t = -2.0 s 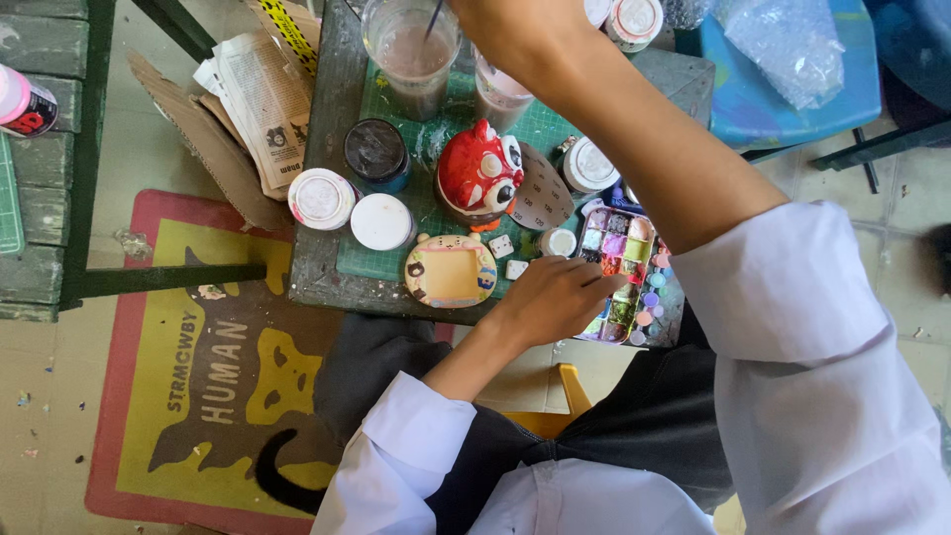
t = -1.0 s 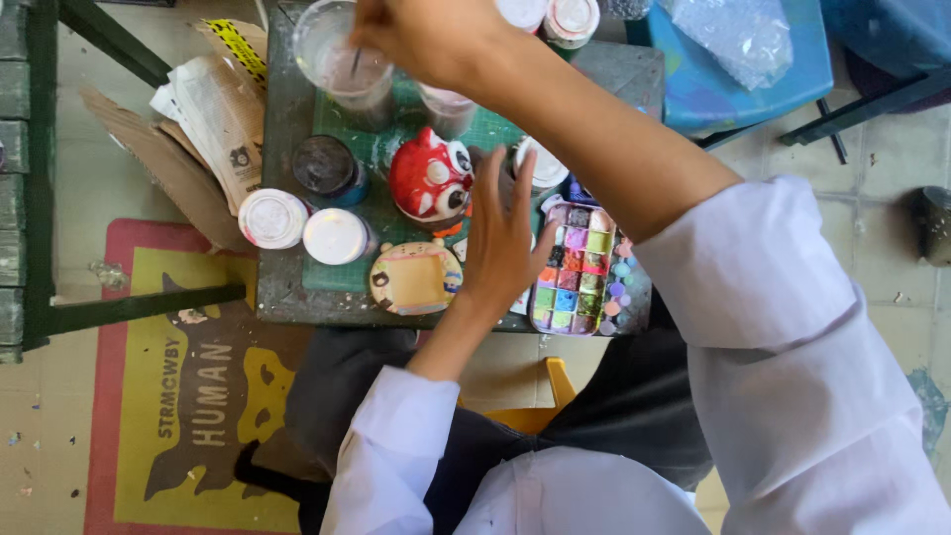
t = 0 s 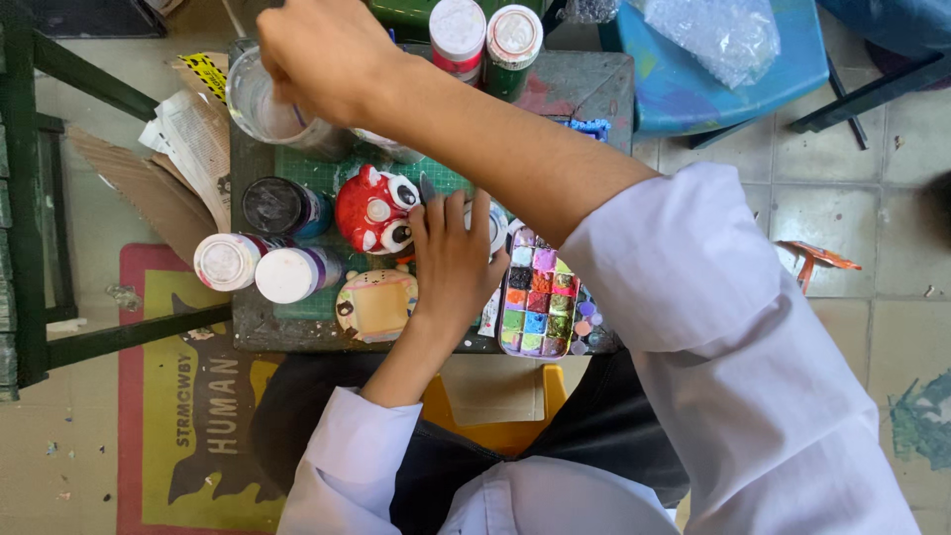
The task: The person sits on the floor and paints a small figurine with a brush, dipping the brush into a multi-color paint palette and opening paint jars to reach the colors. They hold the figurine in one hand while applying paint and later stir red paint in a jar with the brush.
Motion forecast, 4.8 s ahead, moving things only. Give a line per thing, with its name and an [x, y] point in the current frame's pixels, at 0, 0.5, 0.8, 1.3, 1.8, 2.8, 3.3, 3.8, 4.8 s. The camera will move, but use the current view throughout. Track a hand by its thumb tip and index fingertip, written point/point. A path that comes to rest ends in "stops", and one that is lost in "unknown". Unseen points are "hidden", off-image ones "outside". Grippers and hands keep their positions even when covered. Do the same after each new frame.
thin blue paintbrush: [297, 111] hidden hidden hidden [278, 98] [319, 75] [344, 87] [341, 72] hidden
crumpled paint-stained tissue: hidden hidden hidden hidden [455, 287] [326, 220] [309, 217] [316, 216] [305, 217]
left hand: [500, 248]/[483, 188] [546, 123]/[536, 81] [552, 96]/[544, 57] [518, 147]/[513, 114] [465, 313]/[456, 265] [333, 242]/[322, 196] [316, 239]/[305, 192] [322, 239]/[312, 192] [309, 239]/[305, 194]
right hand: [297, 78]/[297, 66] [270, 60]/[281, 42] [291, 74]/[306, 49] [267, 84]/[274, 61] [258, 84]/[270, 66] [370, 79]/[370, 68] [411, 77]/[406, 63] [408, 67]/[410, 58] [310, 37]/[328, 24]

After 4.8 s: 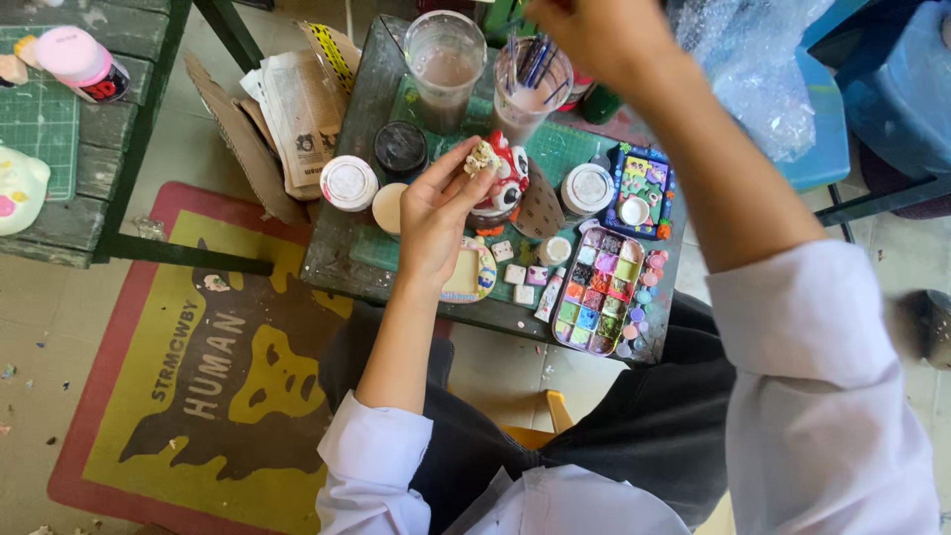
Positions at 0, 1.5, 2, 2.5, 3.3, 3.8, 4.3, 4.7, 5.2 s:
thin blue paintbrush: hidden hidden hidden hidden [642, 170] [614, 261] [627, 264] [627, 267] [628, 271]
crumpled paint-stained tissue: [480, 159] [489, 182] [491, 178] [512, 185] [551, 218] [570, 245] [569, 248] [569, 249] [574, 254]
left hand: [485, 176]/[480, 142] [495, 203]/[494, 164] [498, 194]/[495, 157] [519, 214]/[513, 163] [558, 246]/[554, 196] [575, 267]/[573, 221] [574, 264]/[573, 224] [575, 271]/[572, 226] [576, 277]/[578, 227]

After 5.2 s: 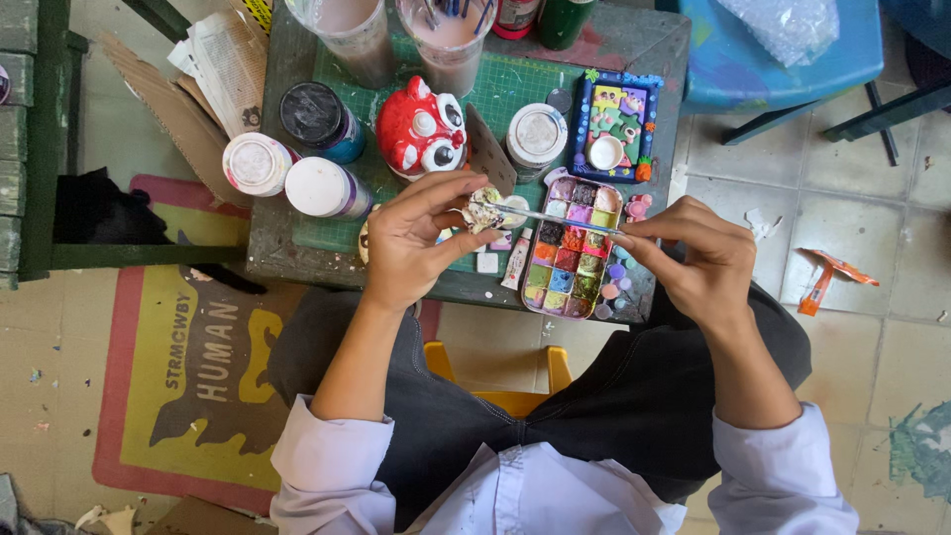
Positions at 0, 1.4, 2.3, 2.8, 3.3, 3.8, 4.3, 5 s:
thin blue paintbrush: [562, 221] [554, 242] [557, 249] [558, 249] [610, 164] [609, 165] [622, 167] [641, 111]
crumpled paint-stained tissue: [483, 211] [471, 220] [470, 229] [466, 226] [404, 224] [386, 208] [382, 190] [389, 188]
left hand: [491, 237]/[481, 178] [487, 239]/[476, 194] [478, 247]/[439, 152] [474, 243]/[436, 149] [415, 241]/[382, 188] [397, 223]/[374, 185] [390, 205]/[379, 170] [496, 234]/[522, 247]
right hand: [620, 239]/[628, 226] [612, 269]/[623, 262] [611, 271]/[617, 258] [619, 270]/[626, 259] [681, 209]/[683, 210] [675, 211]/[679, 213] [688, 211]/[691, 214] [687, 150]/[691, 147]

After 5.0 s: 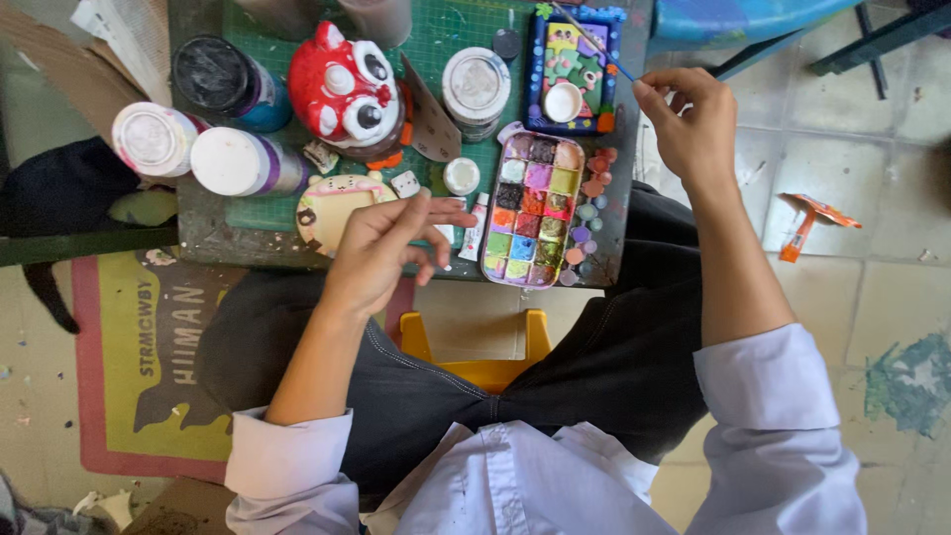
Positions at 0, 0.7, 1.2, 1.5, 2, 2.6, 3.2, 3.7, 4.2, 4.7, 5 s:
thin blue paintbrush: [597, 46] [569, 53] stops
left hand: [422, 198]/[456, 211] [525, 292]/[537, 308] [486, 237]/[532, 241] [536, 325]/[556, 271] [490, 263]/[538, 259] [481, 262]/[539, 291] [486, 321]/[516, 329] [471, 288]/[478, 279] [502, 298]/[481, 332] [433, 220]/[418, 193] [465, 199]/[406, 126]
right hand: [643, 88]/[648, 84] [616, 84]/[622, 71] [626, 99]/[620, 97] [568, 218]/[542, 189] [603, 170]/[531, 173] [498, 319]/[498, 282] [490, 322]/[451, 279] outside unknown

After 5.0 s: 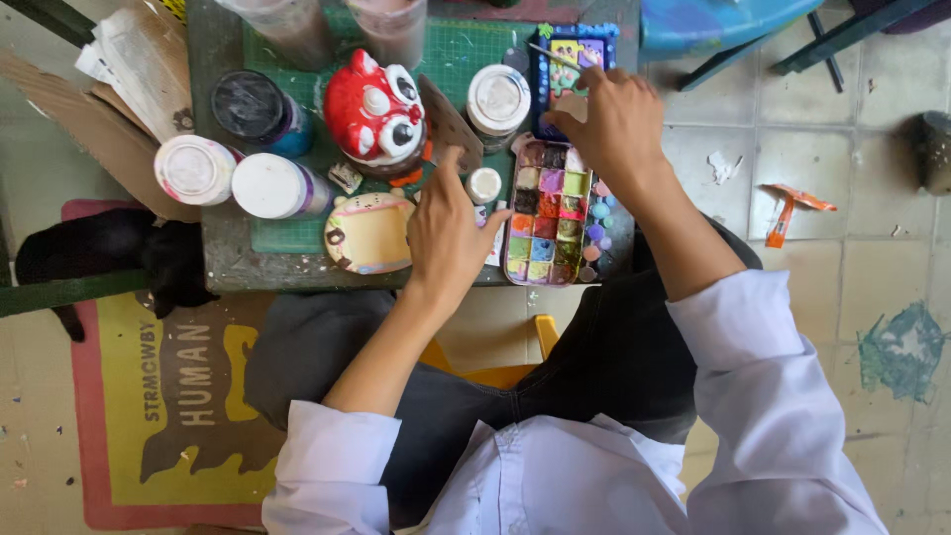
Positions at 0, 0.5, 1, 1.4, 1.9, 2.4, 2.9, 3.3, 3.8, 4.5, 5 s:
small white paint jar: [483, 187] [486, 191] [519, 213] [518, 218] [516, 233] [522, 238] [520, 250] [505, 280] [509, 284] [497, 281] [510, 289]
small white jar cap: [569, 108] [583, 104] [593, 198] [563, 212] [559, 223] [562, 228] [554, 242] [539, 270] [529, 273] [517, 271] [531, 282]
left hand: [505, 213]/[453, 149] [503, 203]/[470, 144] [533, 234]/[493, 178] [533, 240]/[498, 184] [538, 250]/[526, 204] [541, 257]/[534, 213] [536, 270]/[538, 223] [528, 304]/[521, 259] [518, 304]/[511, 271] [513, 294]/[500, 271] [528, 310]/[521, 285]
right hand: [548, 121]/[582, 86] [573, 102]/[597, 64] [606, 224]/[625, 198] [581, 239]/[576, 189] [577, 244]/[569, 200] [572, 245]/[569, 207] [560, 248]/[560, 253] [545, 294]/[552, 252] [537, 290]/[545, 275] [524, 283]/[526, 270] [526, 304]/[545, 272]

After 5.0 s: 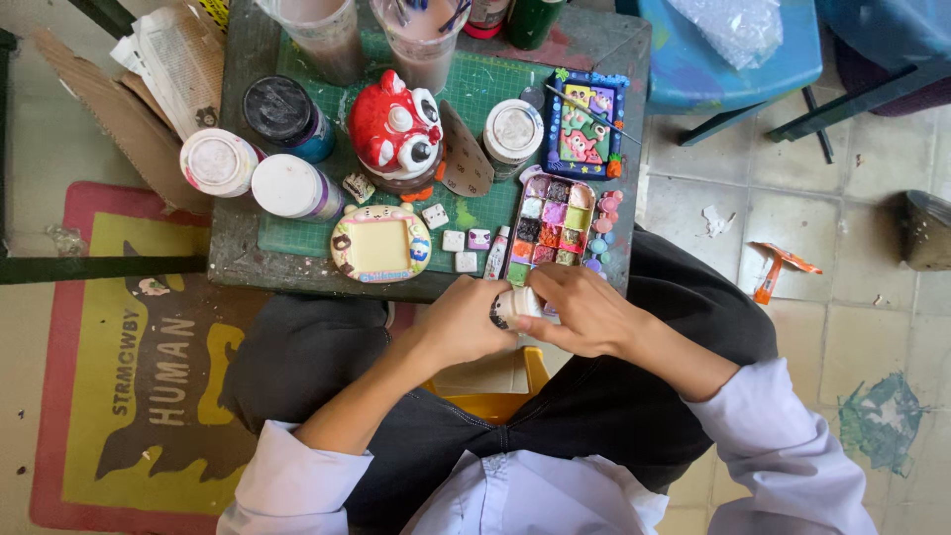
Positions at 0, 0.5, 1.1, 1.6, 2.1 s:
small white paint jar: [505, 309] [492, 44] [478, 103] stops
small white jar cap: [526, 305] [516, 21] [480, 97] stops
brown paint jar: [511, 141] [511, 141] [505, 144] [513, 254] [496, 418]
wide white jar lid: [514, 129] [514, 129] [508, 136] [532, 226] [654, 224]
left hand: [520, 332]/[516, 308] [487, 263]/[478, 264] [485, 257]/[470, 252] [551, 278]/[517, 202] [423, 463]/[505, 440]
right hand: [519, 326]/[540, 298] [494, 42]/[552, 45] [491, 176]/[499, 99] [498, 257]/[515, 185] [631, 263]/[632, 184]

